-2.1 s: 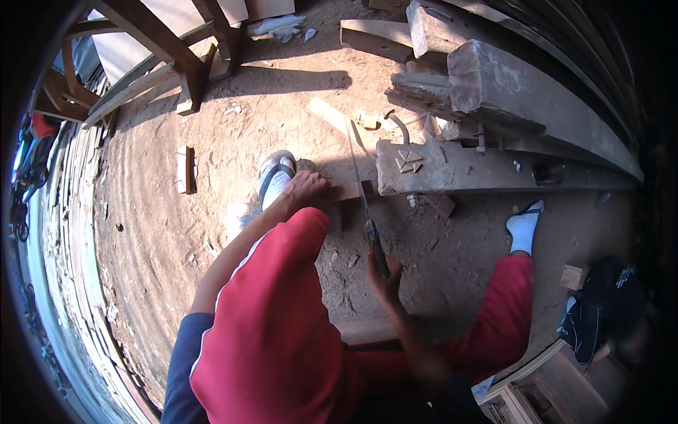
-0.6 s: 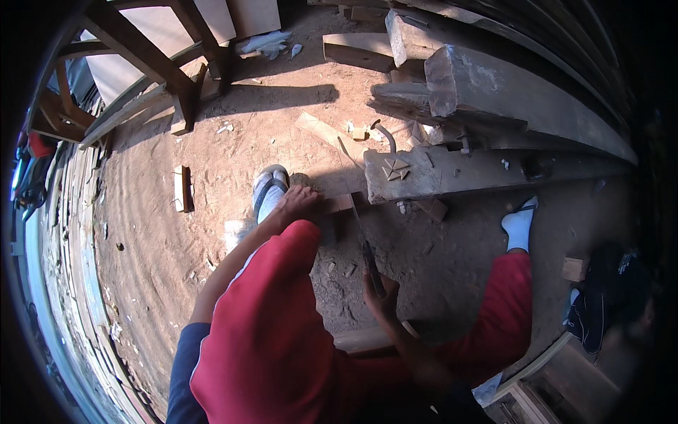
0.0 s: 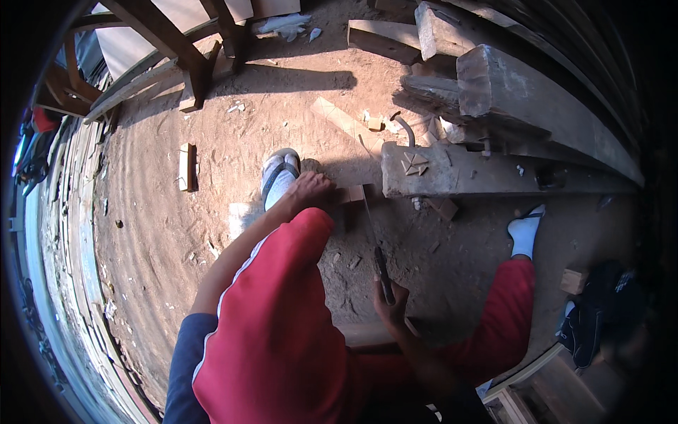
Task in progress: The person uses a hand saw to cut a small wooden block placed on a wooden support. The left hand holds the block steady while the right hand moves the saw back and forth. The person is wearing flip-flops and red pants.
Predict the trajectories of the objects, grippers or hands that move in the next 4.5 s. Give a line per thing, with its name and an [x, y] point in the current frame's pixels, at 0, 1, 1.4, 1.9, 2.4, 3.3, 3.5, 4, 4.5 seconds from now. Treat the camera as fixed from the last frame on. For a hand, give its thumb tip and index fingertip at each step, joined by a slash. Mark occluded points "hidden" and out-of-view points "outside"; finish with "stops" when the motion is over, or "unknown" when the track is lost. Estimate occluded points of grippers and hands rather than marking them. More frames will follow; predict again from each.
hand saw: [374, 236] [366, 202] [369, 230] [370, 213] [372, 207] [369, 217] [381, 235] [373, 225] [370, 202]
right hand: [376, 275]/[383, 293] [369, 246]/[376, 265] [370, 277]/[374, 295] [375, 259]/[381, 277] [375, 253]/[382, 272] [374, 264]/[379, 280] [381, 278]/[386, 296] [377, 272]/[380, 288] [374, 250]/[379, 266]

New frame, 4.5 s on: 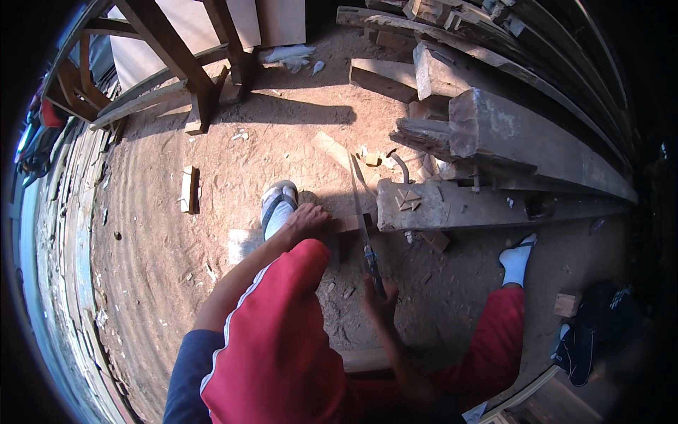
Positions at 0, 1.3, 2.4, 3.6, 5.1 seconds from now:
hand saw: [364, 234] [368, 265] [366, 243] [363, 237] [367, 254]
right hand: [367, 281]/[371, 296] [369, 304]/[374, 320] [373, 284]/[375, 302] [367, 281]/[372, 300] [367, 296]/[372, 313]

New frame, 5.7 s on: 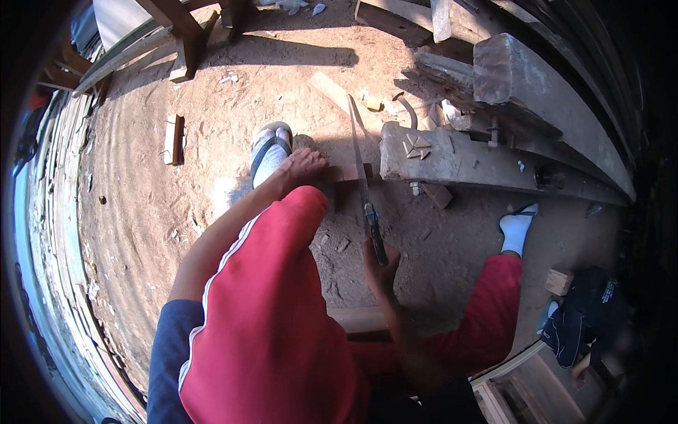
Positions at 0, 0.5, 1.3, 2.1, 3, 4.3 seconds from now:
hand saw: [364, 194] [376, 215] [369, 189] [370, 223] [365, 208] [375, 218]
left hand: [320, 170]/[327, 163] [325, 173]/[334, 165] [329, 171]/[328, 170] [330, 172]/[328, 172] [334, 176]/[325, 171] [327, 176]/[328, 166]
right hand: [370, 243]/[374, 261] [374, 259]/[376, 276] [367, 238]/[368, 254] [369, 265]/[371, 281] [361, 260]/[363, 271] [373, 260]/[374, 276]

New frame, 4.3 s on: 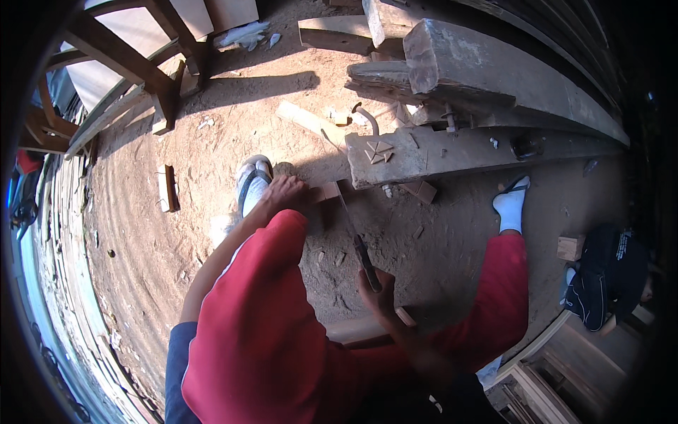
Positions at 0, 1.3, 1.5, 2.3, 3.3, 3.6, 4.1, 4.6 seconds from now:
hand saw: [352, 226] [355, 229] [338, 192] [341, 189] [353, 218] [341, 188] [342, 192] [343, 206]
right hand: [359, 266]/[365, 282] [362, 270]/[371, 286] [349, 239]/[358, 257] [348, 235]/[355, 251] [356, 263]/[364, 279] [350, 232]/[358, 250] [352, 235]/[359, 252] [354, 247]/[363, 265]

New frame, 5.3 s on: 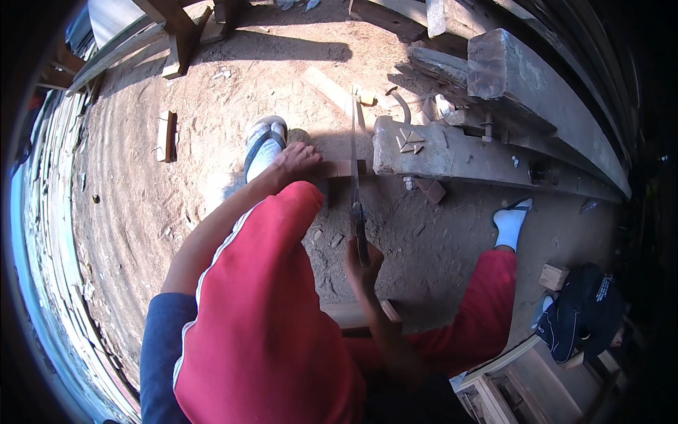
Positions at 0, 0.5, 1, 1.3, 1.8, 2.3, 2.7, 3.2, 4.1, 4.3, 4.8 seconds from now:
hand saw: [356, 192] [360, 204] [369, 226] [373, 215] [369, 222] [374, 234] [371, 218] [371, 243] [377, 229] [378, 228] [375, 221]
small reddish-brown wooden block: [337, 169] [335, 169] [333, 157] [334, 159] [331, 158] [333, 159] [333, 157] [332, 154] stops
left hand: [308, 169]/[316, 159] [307, 168]/[315, 158] [308, 169]/[314, 155] [309, 166]/[314, 152] [310, 166]/[311, 151] [315, 174]/[313, 153] [316, 170]/[312, 154] [313, 165]/[305, 156] [318, 156]/[307, 157] stops
right hand: [352, 241]/[355, 259] [361, 257]/[366, 276] [378, 279]/[384, 295] [383, 268]/[389, 284] [383, 274]/[385, 289] [386, 288]/[389, 299] [382, 271]/[385, 285] [379, 295]/[381, 309] [398, 277]/[397, 275] [387, 282]/[390, 278] [380, 279]/[389, 279]

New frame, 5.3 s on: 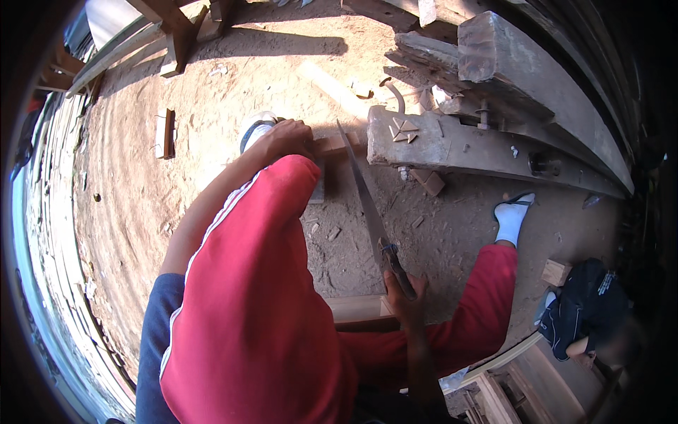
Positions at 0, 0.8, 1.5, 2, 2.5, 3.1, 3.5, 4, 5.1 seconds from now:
hand saw: [375, 222] [363, 222] [367, 228] [368, 226] [372, 232] [371, 240] [363, 227] [365, 234] [365, 233]
right hand: [391, 274]/[393, 290] [371, 276]/[374, 289] [377, 278]/[379, 290] [376, 277]/[381, 289] [379, 293]/[382, 285] [374, 300]/[383, 282] [366, 287]/[373, 281] [371, 283]/[375, 288] [375, 280]/[378, 294]

